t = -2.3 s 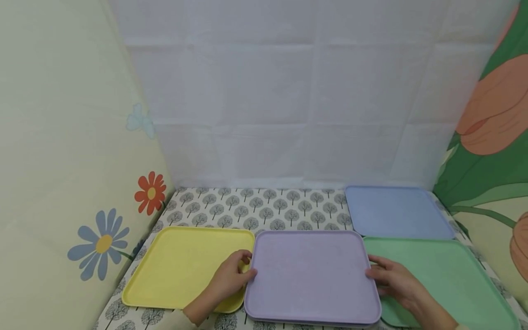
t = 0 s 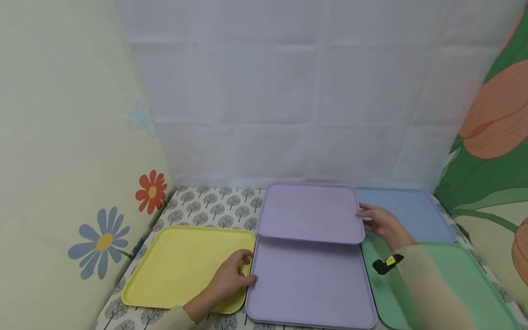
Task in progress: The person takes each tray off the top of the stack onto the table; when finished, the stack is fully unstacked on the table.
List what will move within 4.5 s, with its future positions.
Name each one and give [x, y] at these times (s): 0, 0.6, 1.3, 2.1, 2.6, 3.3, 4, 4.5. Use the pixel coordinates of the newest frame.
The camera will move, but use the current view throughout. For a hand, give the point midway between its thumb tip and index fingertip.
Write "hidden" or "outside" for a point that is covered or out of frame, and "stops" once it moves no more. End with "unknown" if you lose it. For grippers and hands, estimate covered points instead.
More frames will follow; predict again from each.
right hand: [338, 207] [331, 201] [330, 201] [342, 200] [348, 216] [352, 243] [350, 256] [346, 262]

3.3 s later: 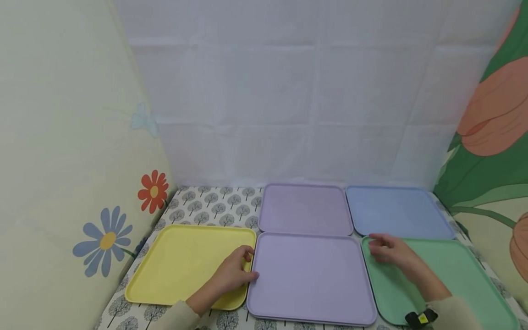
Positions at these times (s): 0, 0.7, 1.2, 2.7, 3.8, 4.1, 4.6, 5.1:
left hand: [240, 263] [240, 262] [240, 262] [236, 262] [238, 257] [238, 258] [239, 260] [234, 254]
right hand: [351, 241] [349, 253] [346, 259] [344, 261] [344, 262] [344, 262] [344, 259] [345, 255]

